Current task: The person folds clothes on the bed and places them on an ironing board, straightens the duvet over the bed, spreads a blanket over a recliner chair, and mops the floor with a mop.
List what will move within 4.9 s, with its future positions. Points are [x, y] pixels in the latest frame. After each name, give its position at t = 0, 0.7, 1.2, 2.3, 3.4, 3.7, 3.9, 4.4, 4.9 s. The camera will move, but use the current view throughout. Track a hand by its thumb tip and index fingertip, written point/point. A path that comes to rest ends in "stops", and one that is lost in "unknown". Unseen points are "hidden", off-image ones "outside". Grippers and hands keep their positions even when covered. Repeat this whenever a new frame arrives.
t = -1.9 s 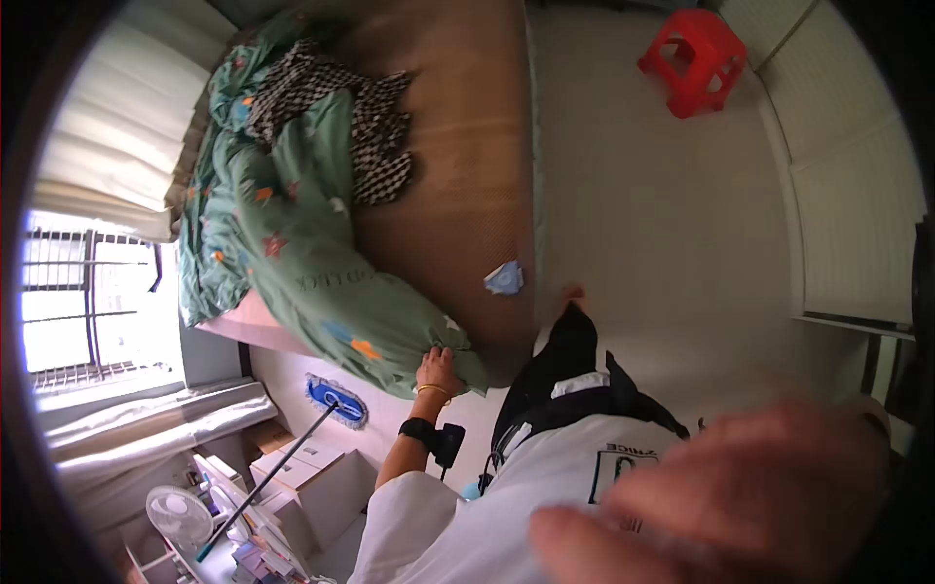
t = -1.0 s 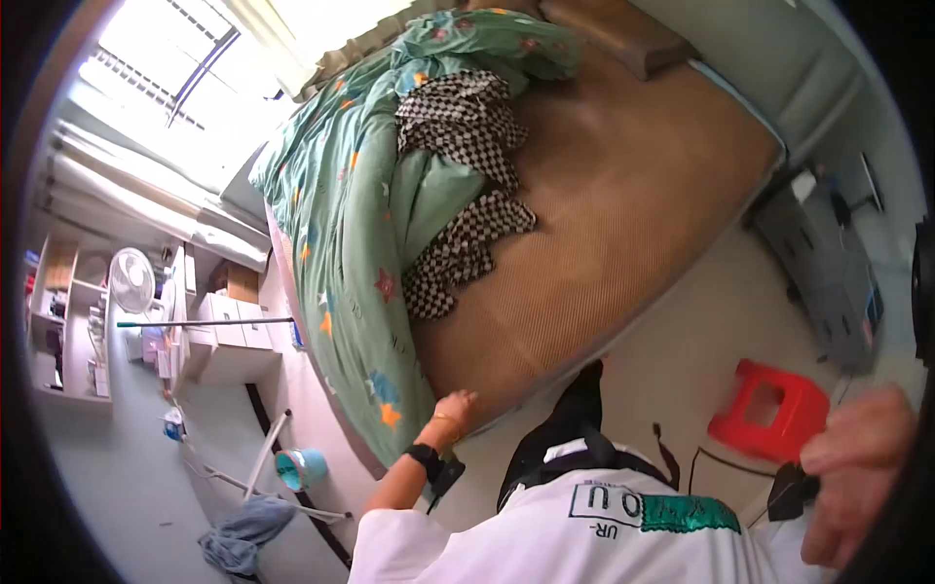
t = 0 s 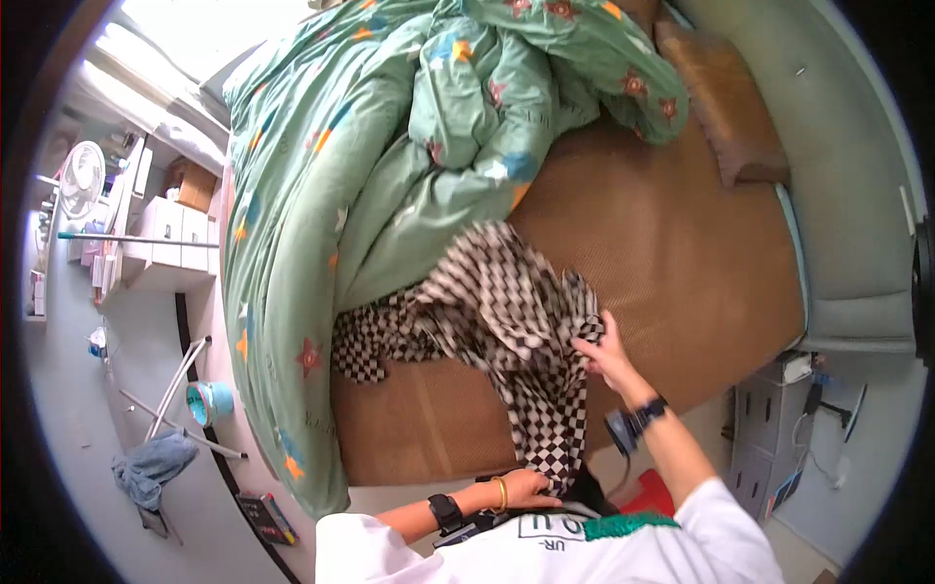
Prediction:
checkered shirt: [511, 321] [537, 441] [715, 267] [581, 347] [643, 363] [750, 300] [690, 251] [616, 338] [622, 336]
left hand: [557, 500]/[535, 492] [462, 510]/[453, 511] [324, 497]/[301, 488] [570, 462]/[569, 456] [463, 376]/[486, 345] outside [439, 458]/[437, 419] [466, 452]/[454, 449] [671, 286]/[682, 265]
right hand: [581, 335]/[598, 310] [573, 388]/[573, 388] [835, 226]/[829, 207] [721, 346]/[716, 339] [753, 285]/[741, 278] [858, 226]/[845, 212] [810, 266]/[803, 256] [732, 351]/[730, 341] [715, 365]/[713, 355]

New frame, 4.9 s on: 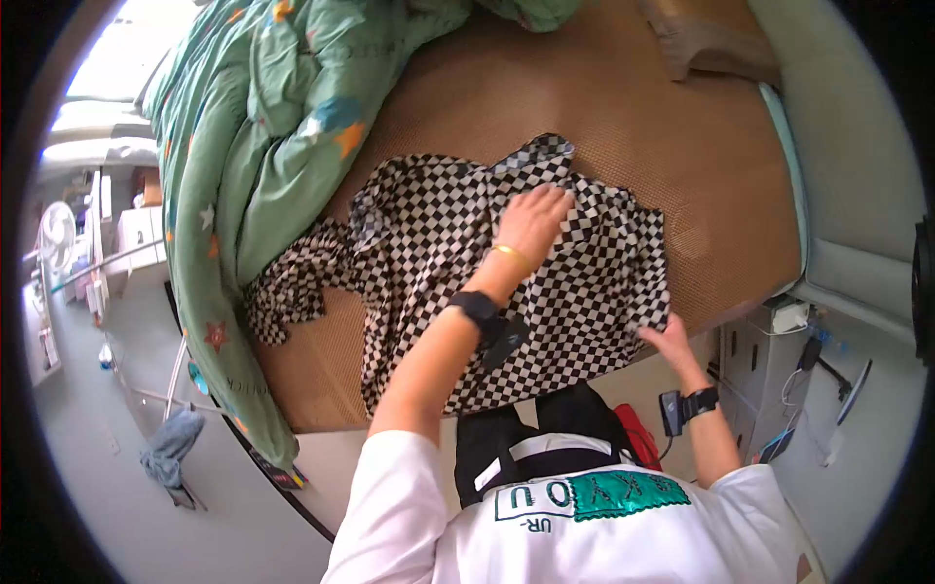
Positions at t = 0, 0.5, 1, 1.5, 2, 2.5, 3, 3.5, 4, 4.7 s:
checkered shirt: [504, 285] [489, 284] [473, 282] [472, 303] [307, 549] [284, 572] [541, 257] [552, 213] [544, 218] [543, 221]
left hand: [553, 223]/[567, 192] [402, 320]/[402, 301] [454, 350]/[457, 336] [406, 365]/[403, 356] unknown
right hand: [643, 327]/[646, 310] [609, 350]/[612, 340] [635, 337]/[641, 310] [623, 306]/[624, 303] outside unknown

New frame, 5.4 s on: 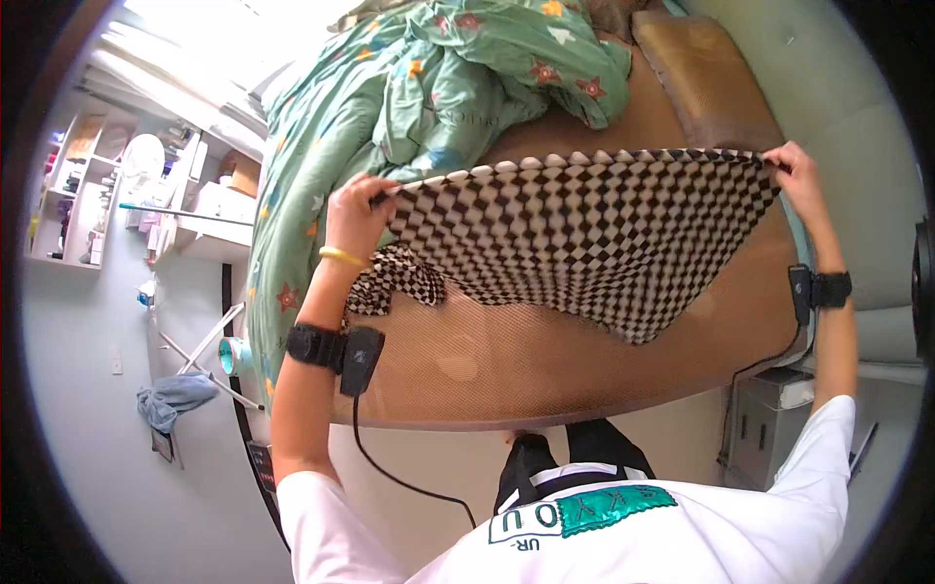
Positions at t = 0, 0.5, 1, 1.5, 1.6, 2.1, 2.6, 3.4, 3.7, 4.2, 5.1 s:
checkered shirt: [584, 234] [604, 243] [593, 283] [527, 276] [527, 283] [534, 286] [534, 289] [540, 283] stops
checkered shorts: [394, 277] [394, 277] [394, 277] [394, 277] [394, 277] [394, 277] [394, 277] [373, 281] [378, 302] [382, 344] [200, 336]
left hand: [394, 197]/[395, 180] [459, 306]/[467, 299] [507, 372]/[513, 366] [504, 378]/[507, 377] [501, 378]/[501, 379] [499, 374]/[502, 368] [483, 282]/[480, 274] [379, 277]/[371, 256] [389, 339]/[387, 330] [383, 370]/[385, 362] [155, 339]/[143, 326]
right hand: [779, 171]/[768, 156] [772, 307]/[768, 299] [716, 335]/[718, 329] [499, 357]/[493, 356] [506, 363]/[490, 355] [589, 354]/[581, 348] [590, 265]/[582, 257] [563, 310]/[548, 283] [477, 340]/[468, 323] [406, 374]/[406, 365] [210, 316]/[200, 284]

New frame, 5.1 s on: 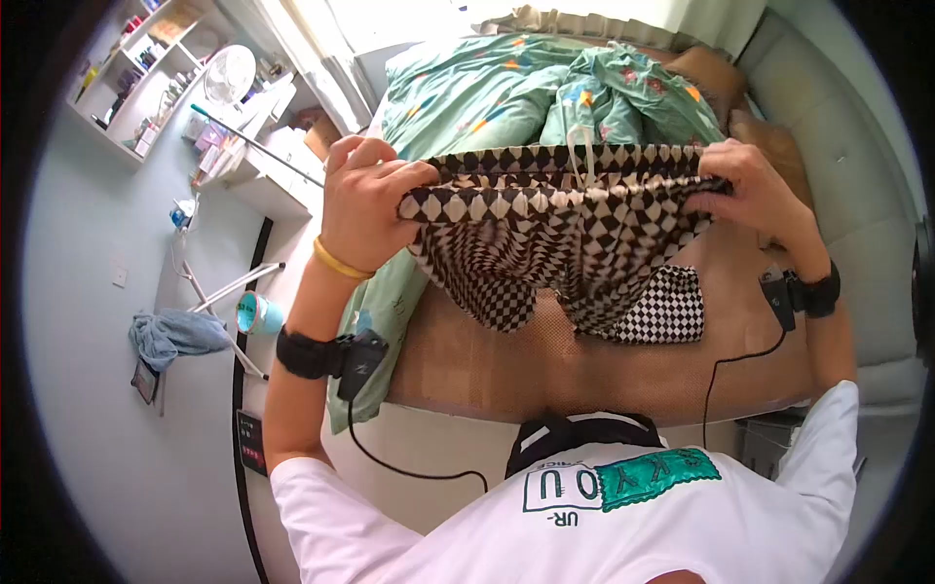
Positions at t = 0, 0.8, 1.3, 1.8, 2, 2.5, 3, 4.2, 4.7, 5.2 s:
checkered shorts: [555, 226] [660, 264] [595, 280] [482, 175] [480, 178] [523, 325] [526, 347] [552, 272] [580, 253] [543, 269]
left hand: [422, 204]/[424, 175] [681, 337]/[668, 282] [471, 282]/[455, 262] [301, 109]/[304, 81] [303, 143]/[303, 119] [484, 422]/[483, 422] [489, 425]/[497, 410] [514, 231]/[504, 196] [576, 270]/[565, 173] [490, 219]/[472, 204]
right hand: [697, 210]/[709, 185] [687, 216]/[728, 215] [736, 267]/[749, 237] [662, 81]/[664, 33] [630, 85]/[631, 46] [611, 382]/[610, 382] [616, 376]/[606, 370] [563, 202]/[554, 167] [644, 231]/[600, 166] [614, 152]/[580, 127]

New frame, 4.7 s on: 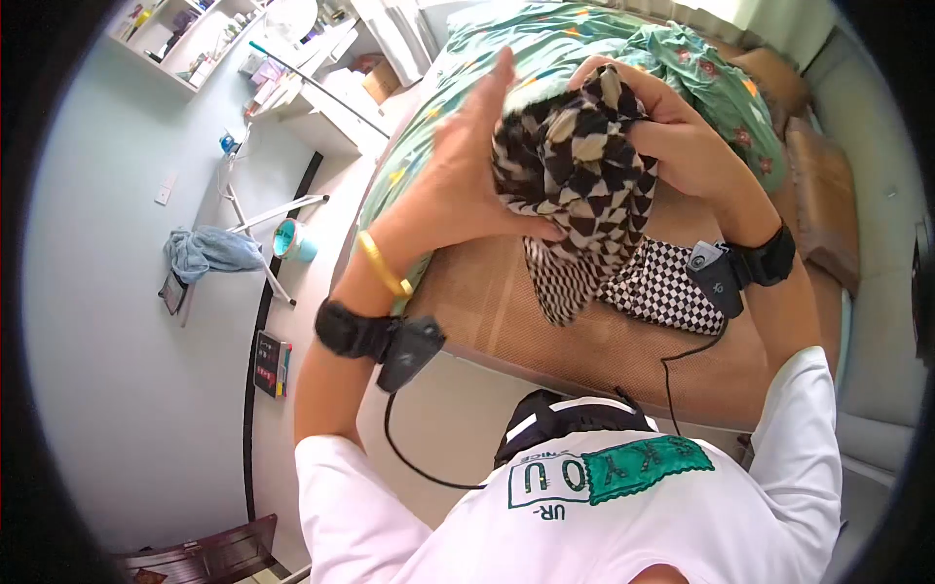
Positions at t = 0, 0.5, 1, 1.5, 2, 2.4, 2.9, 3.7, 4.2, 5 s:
checkered shirt: [657, 288] [657, 288] [657, 288] [657, 288] [657, 288] [657, 288] [657, 288] [641, 301] [518, 341] [205, 324]
checkered shorts: [577, 182] [554, 209] [545, 265] [547, 284] [548, 281] [541, 284] [540, 325] [667, 279] [551, 304] [222, 288]
left hand: [552, 179]/[539, 82] [495, 141]/[481, 128] [493, 327]/[514, 309] [520, 319]/[514, 303] [511, 328]/[519, 315] [508, 258]/[503, 246] [499, 324]/[483, 306] [466, 400]/[451, 384] [367, 456]/[363, 445] [184, 325]/[195, 316]
right hand: [615, 140]/[566, 74] [627, 97]/[593, 69] [620, 336]/[604, 331] [591, 315]/[589, 299] [579, 323]/[571, 316] [561, 268]/[562, 245] [566, 313]/[564, 307] [679, 297]/[686, 273] [538, 327]/[540, 326] [203, 298]/[204, 298]

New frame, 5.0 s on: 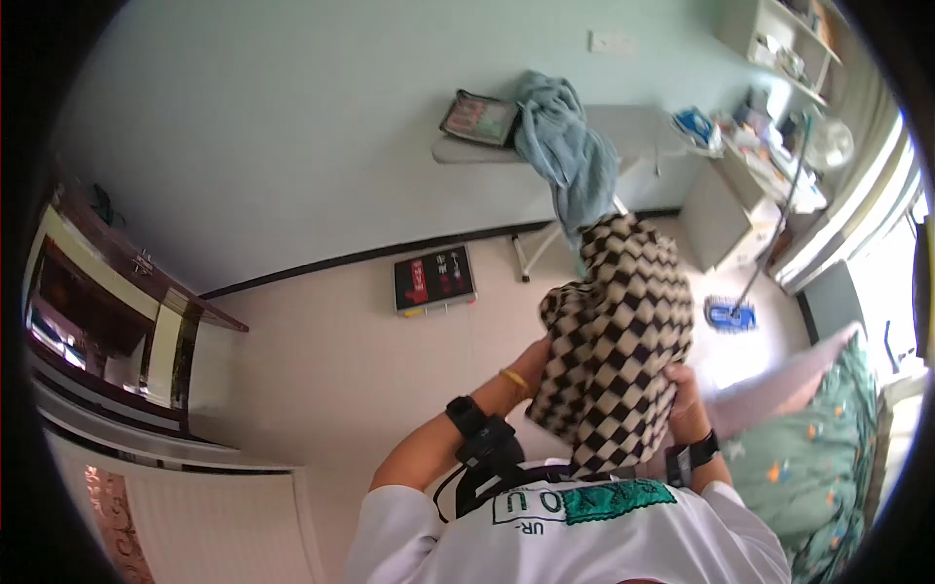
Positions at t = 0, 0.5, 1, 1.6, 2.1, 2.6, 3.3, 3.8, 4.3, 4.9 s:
green star-patterned duvet: [804, 467] [804, 467] [804, 467] [804, 467] [804, 467] [804, 467] [804, 467] [804, 467] [804, 467] [814, 508]
checkered shirt: [584, 365] [589, 215] [637, 99] [631, 122] stops
checkered shorts: [628, 328] [624, 197] [649, 87] [634, 118] stops
light blue fluffy blanket: [565, 149] [565, 149] [556, 139] [546, 149] [510, 144] [531, 128] [561, 160] stops
left hand: [567, 324]/[588, 332] [591, 152]/[604, 160] [575, 125]/[559, 96] [545, 110]/[542, 115] [510, 77]/[512, 87] [533, 68]/[519, 71] [647, 163]/[656, 144] [714, 476]/[725, 471] [726, 554]/[750, 539] [723, 555]/[726, 549]
right hand: [657, 376]/[643, 356] [628, 200]/[618, 195] [655, 75]/[650, 78] [573, 126]/[582, 105] [580, 114]/[580, 120] [598, 81]/[583, 86] [657, 345]/[657, 352] outside outside unknown

